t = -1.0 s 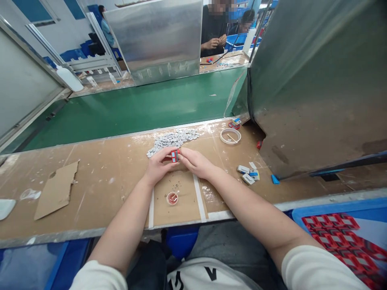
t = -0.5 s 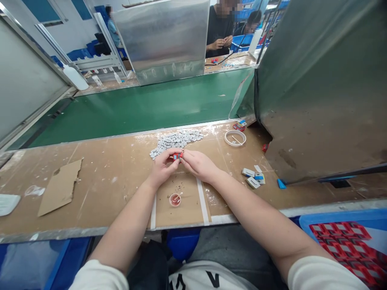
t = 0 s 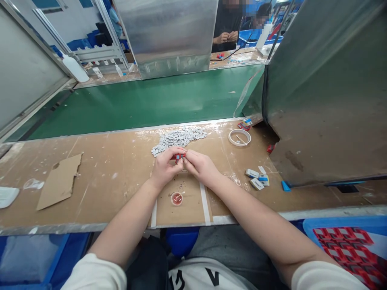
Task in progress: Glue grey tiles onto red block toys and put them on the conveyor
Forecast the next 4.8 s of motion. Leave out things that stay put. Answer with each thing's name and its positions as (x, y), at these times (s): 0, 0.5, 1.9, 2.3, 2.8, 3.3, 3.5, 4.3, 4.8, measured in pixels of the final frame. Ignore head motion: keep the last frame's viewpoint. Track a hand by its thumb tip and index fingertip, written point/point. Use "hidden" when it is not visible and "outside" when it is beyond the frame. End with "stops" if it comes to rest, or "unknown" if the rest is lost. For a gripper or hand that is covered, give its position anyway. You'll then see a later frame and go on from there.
thin wooden glue stick: (180, 197) (180, 197) (178, 196) (180, 190) (192, 153) (191, 155) (190, 155) (180, 194) (190, 160)
left hand: (181, 160)/(185, 154) (183, 158)/(185, 148) (184, 159)/(181, 145) (186, 164)/(185, 149) (186, 169)/(188, 155) stops
right hand: (183, 160)/(185, 165) (184, 158)/(186, 160) (174, 197)/(183, 198) (177, 185)/(190, 186) (191, 148)/(199, 157) (189, 151)/(198, 158) (190, 153)/(199, 159) (177, 195)/(190, 193) (189, 154)/(201, 163)

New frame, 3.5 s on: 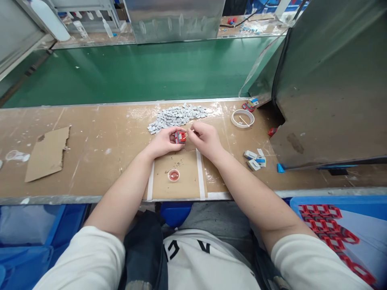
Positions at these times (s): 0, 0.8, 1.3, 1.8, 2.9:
thin wooden glue stick: (189, 132) (177, 170) (189, 136) (187, 131) (189, 134)
right hand: (189, 131)/(198, 137) (173, 172)/(187, 170) (189, 130)/(201, 140) (187, 124)/(196, 135) (185, 130)/(197, 138)

